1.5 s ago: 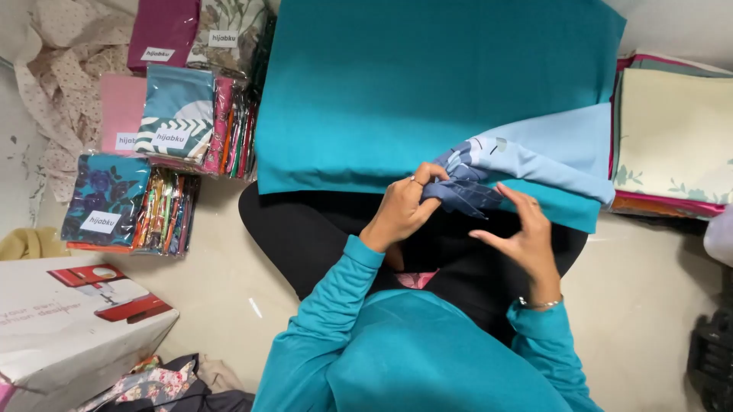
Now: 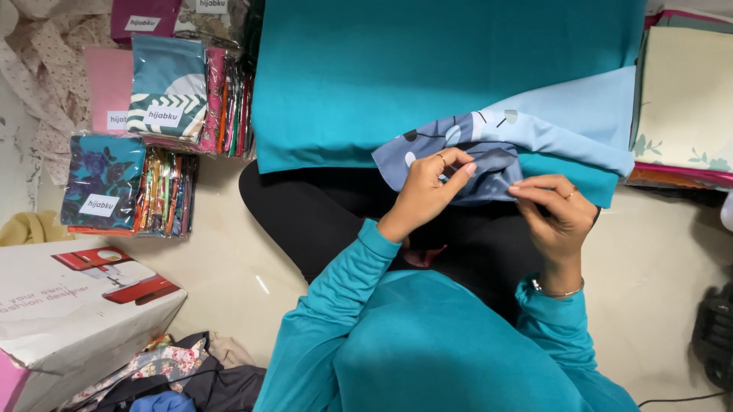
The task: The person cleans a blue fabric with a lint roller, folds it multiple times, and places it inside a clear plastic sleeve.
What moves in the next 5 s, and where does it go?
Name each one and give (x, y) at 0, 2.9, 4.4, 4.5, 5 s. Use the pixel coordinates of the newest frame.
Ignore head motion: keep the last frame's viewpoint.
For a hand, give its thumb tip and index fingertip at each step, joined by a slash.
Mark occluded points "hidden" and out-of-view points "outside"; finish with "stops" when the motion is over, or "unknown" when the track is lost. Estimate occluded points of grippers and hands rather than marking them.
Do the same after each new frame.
blue patterned fabric: (504, 143) (466, 125) (470, 210) (446, 226) (249, 243)
left hand: (474, 167)/(478, 164) (272, 5)/outside (412, 248)/(456, 221) (396, 239)/(448, 193) (247, 147)/(258, 69)
right hand: (516, 190)/(515, 192) (729, 72)/outside (588, 146)/(588, 81) (578, 170)/(560, 125) (486, 228)/(477, 225)

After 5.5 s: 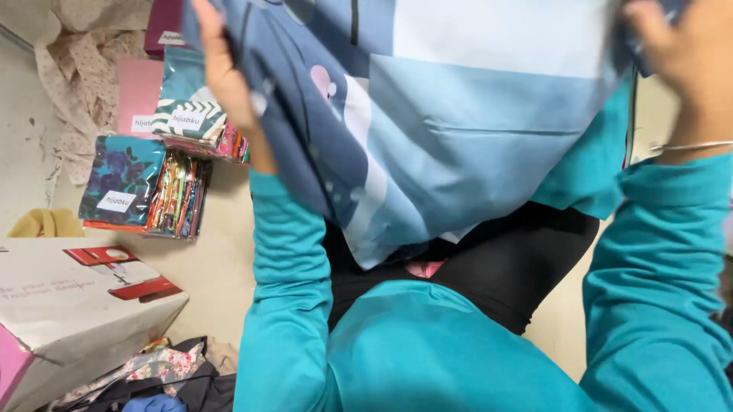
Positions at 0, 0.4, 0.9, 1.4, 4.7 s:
blue patterned fabric: (424, 109) (433, 130) (424, 138) (418, 143) (431, 155)
left hand: (210, 32)/(201, 2) (269, 97)/(273, 92) (281, 184)/(272, 173) (243, 184)/(247, 184) (273, 248)/(262, 240)
right hand: (612, 21)/outside (543, 159)/(561, 160) (513, 202)/(528, 197) (518, 204)/(522, 204) (650, 250)/(662, 241)

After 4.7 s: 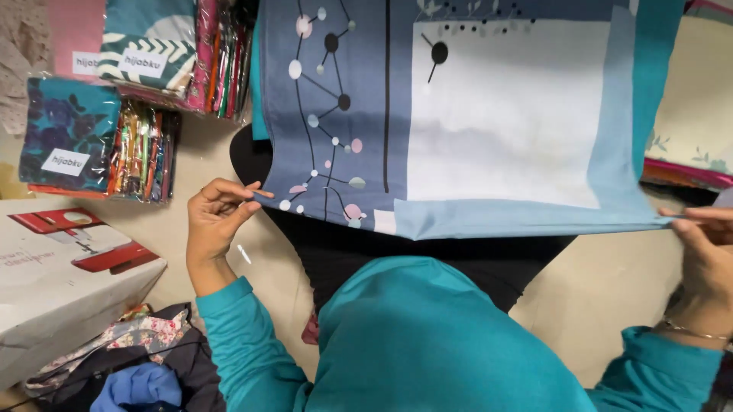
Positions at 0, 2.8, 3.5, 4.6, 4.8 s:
blue patterned fabric: (447, 103) (439, 95) (442, 37) stops
left hand: (258, 208)/(245, 199) (243, 156)/(232, 148) (307, 176)/(305, 159) (416, 65)/(405, 21) (403, 48)/(390, 17)
right hand: (669, 221)/(684, 213) (632, 210)/(644, 203) (608, 245)/(613, 219) unknown

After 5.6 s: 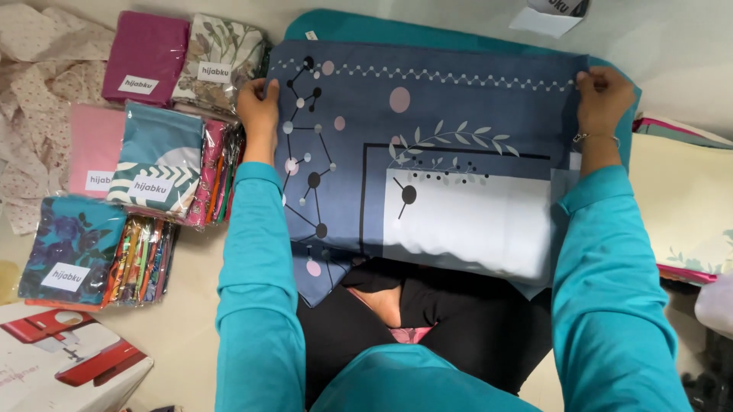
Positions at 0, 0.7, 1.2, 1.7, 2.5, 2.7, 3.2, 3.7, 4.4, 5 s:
blue patterned fabric: (421, 160) (423, 159) (423, 159) (423, 159) (423, 159) (423, 159) (402, 155) (401, 156) (401, 153) (396, 158)
white lint roller: hidden hidden hidden hidden (393, 105) (383, 112) (431, 179) stops
left hand: (275, 86)/(267, 84) (295, 108)/(279, 84) (344, 165)/(323, 132) (331, 155)/(307, 129) (266, 249)/(257, 236) (264, 253)/(256, 239) (269, 246)/(267, 244) (281, 256)/(274, 247) (279, 258)/(286, 247) (297, 261)/(257, 245)
right hand: (582, 76)/(590, 69) outside/(723, 116) unknown

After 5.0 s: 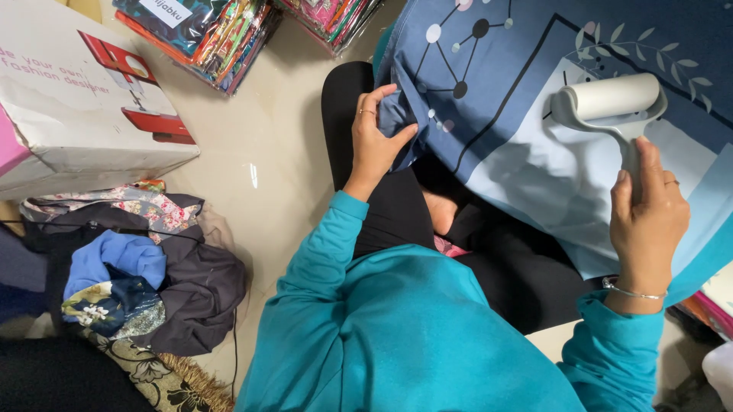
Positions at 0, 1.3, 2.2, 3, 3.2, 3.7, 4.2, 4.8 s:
blue patterned fabric: (561, 82) (578, 104) (576, 100) (570, 100) (575, 98) (573, 94) (607, 84) (607, 84)
white lint roller: (616, 108) outside outside (732, 193) (713, 184) outside (594, 70) outside
left hand: (414, 130)/(394, 89) (386, 169)/(380, 155) (380, 167)/(372, 154) (380, 172)/(375, 169) (383, 170)/(374, 170) (379, 167)/(375, 160) (456, 75)/(440, 72) (571, 86)/(581, 38)
right hand: (628, 178)/(642, 138) (717, 163)/outside (715, 239)/outside (703, 249)/outside (706, 250)/outside outside (595, 138)/(611, 102) outside

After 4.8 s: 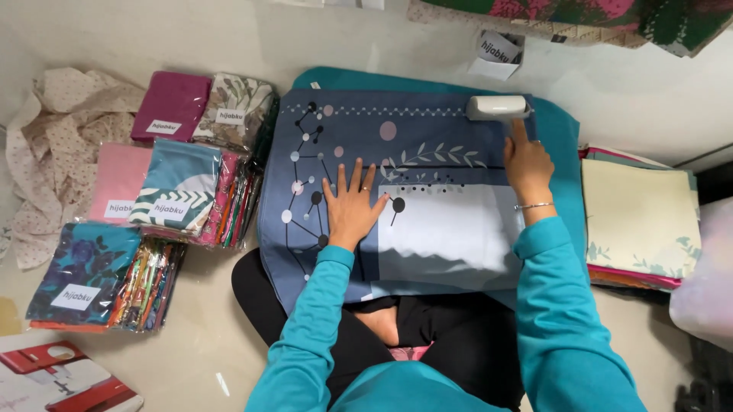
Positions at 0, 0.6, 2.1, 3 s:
white lint roller: (500, 111) (523, 163) hidden hidden
left hand: (388, 195)/(373, 166) (386, 195)/(371, 166) (363, 167)/(356, 146) (329, 117)/(328, 96)
right hand: (506, 139)/(516, 127) (533, 199)/(542, 177) (724, 95)/(711, 104) (514, 127)/(521, 122)

